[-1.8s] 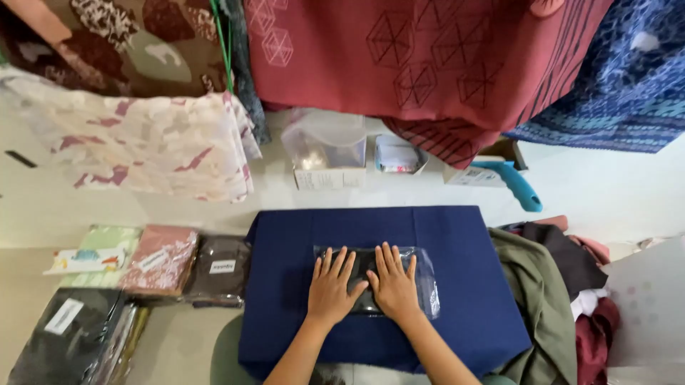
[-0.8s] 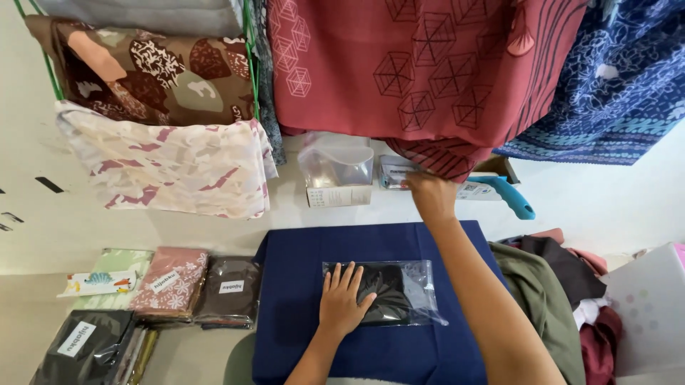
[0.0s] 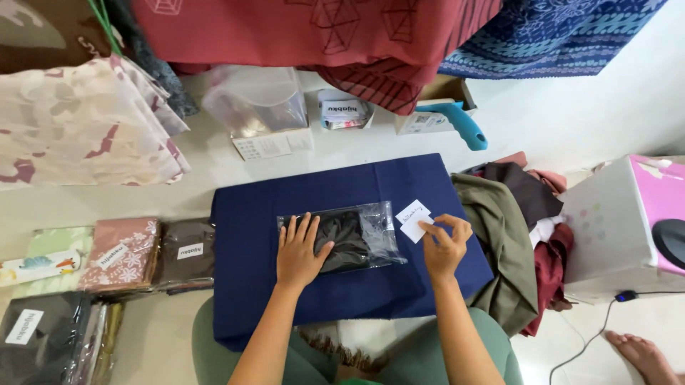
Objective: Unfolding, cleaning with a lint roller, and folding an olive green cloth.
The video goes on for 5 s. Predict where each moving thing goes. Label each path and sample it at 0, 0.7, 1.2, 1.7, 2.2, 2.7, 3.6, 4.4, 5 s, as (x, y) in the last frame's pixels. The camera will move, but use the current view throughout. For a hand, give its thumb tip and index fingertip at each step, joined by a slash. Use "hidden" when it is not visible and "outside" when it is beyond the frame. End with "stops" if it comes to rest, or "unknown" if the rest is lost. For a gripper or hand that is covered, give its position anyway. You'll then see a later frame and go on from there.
black cloth in clear plastic bag: (337, 240) (337, 240) (337, 240) (337, 240) (327, 248) (323, 245) stops
white hijabku label card: (414, 218) (386, 174) (363, 137) (436, 242) (424, 240) (360, 221) (354, 234) (338, 235) (329, 238)
left hand: (332, 243)/(317, 218) (317, 244)/(311, 226) (295, 258)/(290, 245) (350, 256)/(349, 241) (383, 245)/(379, 249) (392, 244)/(387, 237) (354, 256)/(343, 220) (340, 259)/(321, 219) (342, 258)/(325, 222)
right hand: (426, 221)/(420, 226) (349, 114)/(348, 116) (369, 145)/(367, 153) (427, 245)/(441, 224) (424, 237)/(429, 237) (364, 224)/(368, 224) (360, 233)/(359, 230) (349, 239)/(354, 228) (338, 242)/(336, 239)

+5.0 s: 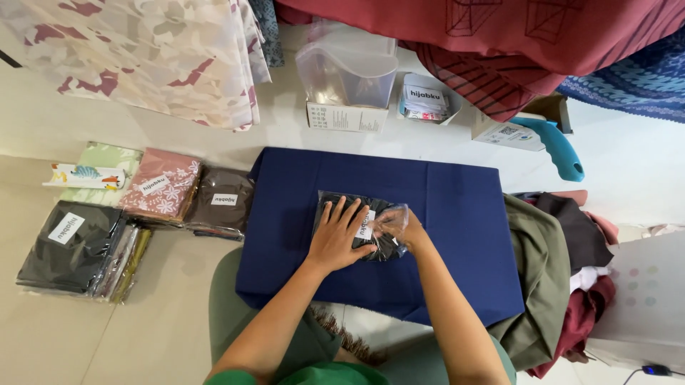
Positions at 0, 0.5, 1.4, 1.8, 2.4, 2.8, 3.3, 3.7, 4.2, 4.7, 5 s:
black cloth in clear plastic bag: (359, 227) (360, 226) (371, 229) (372, 227) (407, 185) (391, 185) (379, 231) (380, 225) (379, 228) stops
white hijabku label card: (365, 225) (366, 224) (362, 225) (359, 223) (399, 202) hidden hidden hidden hidden hidden hidden
left hand: (375, 248)/(367, 207) (376, 249)/(367, 207) (374, 249)/(367, 211) (405, 207)/(396, 198) (405, 161)/(395, 159) (372, 181)/(361, 179) (352, 268)/(353, 261) (346, 257)/(345, 257) (345, 269)/(344, 268) (338, 268)/(344, 269) (338, 272)/(337, 267)
right hand: (374, 230)/(372, 227) (375, 223)/(374, 217) (421, 246)/(430, 231) (430, 246)/(442, 234) (441, 193)/(449, 186) (430, 197)/(423, 194) (407, 275)/(401, 269) (412, 272)/(407, 266) (405, 291)/(402, 284) (410, 291)/(406, 288) (409, 301)/(400, 296)

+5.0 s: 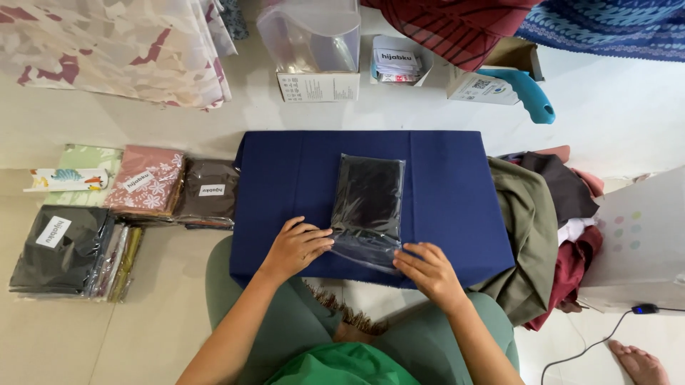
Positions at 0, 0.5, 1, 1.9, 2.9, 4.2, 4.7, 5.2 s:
left hand: (332, 247)/(331, 242) (338, 225)/(334, 227) (338, 217)/(336, 226) (375, 191)/(370, 164) (373, 193)/(371, 166) (370, 194)/(368, 168) (362, 252)/(364, 226) (358, 227)/(359, 217)
right hand: (403, 265)/(394, 262) (405, 230)/(401, 232) (404, 212)/(406, 221) (376, 183)/(385, 165) (376, 190)/(383, 170) (375, 190)/(381, 171) (386, 184)/(388, 166) (386, 231)/(388, 218)

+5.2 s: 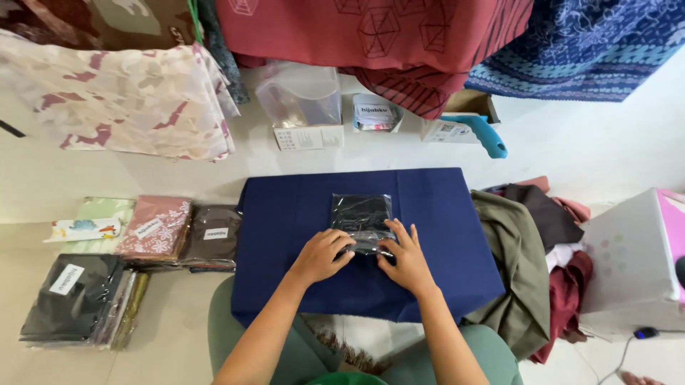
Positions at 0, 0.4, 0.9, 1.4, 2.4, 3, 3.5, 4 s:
black cloth in clear plastic bag: (362, 222) (360, 250) (359, 246) (361, 242) (361, 245) (329, 265) (194, 222) (208, 231)
white hijabku label card: hidden (362, 243) (359, 239) (359, 239) (358, 237) (326, 263) (192, 221) (211, 229)
left hand: (351, 254)/(352, 245) (344, 216)/(324, 187) (349, 224)/(337, 203) (357, 238)/(350, 214) (366, 222)/(364, 200) (308, 246)/(316, 233) (185, 239)/(182, 238) (201, 244)/(205, 247)
right hand: (379, 257)/(379, 245) (392, 205)/(392, 195) (373, 229)/(380, 209) (363, 236)/(364, 215) (367, 229)/(376, 207) (417, 226)/(404, 217) (425, 227)/(411, 216) (431, 228)/(416, 219)

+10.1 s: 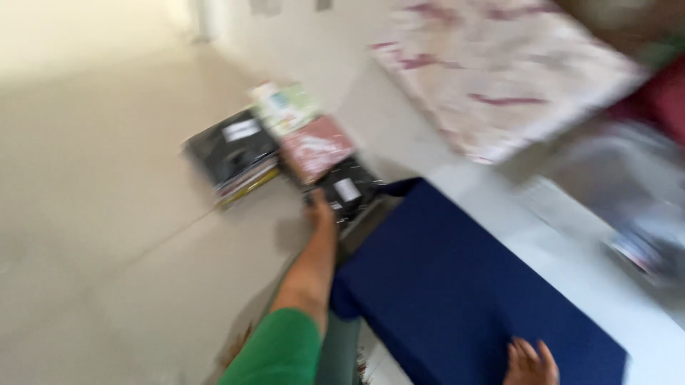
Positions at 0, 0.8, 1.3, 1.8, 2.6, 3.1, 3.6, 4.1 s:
white hijabku label card: (347, 189) (351, 212) stops
olive green cloth: hidden outside outside outside outside outside (438, 356) (431, 359)
left hand: (316, 188)/(320, 198) (487, 340)/(495, 324) (489, 339)/(492, 318) outside outside (428, 306)/(440, 297) (387, 310)/(388, 296) outside
right hand: (544, 364)/(543, 343) outside outside outside outside outside outside outside

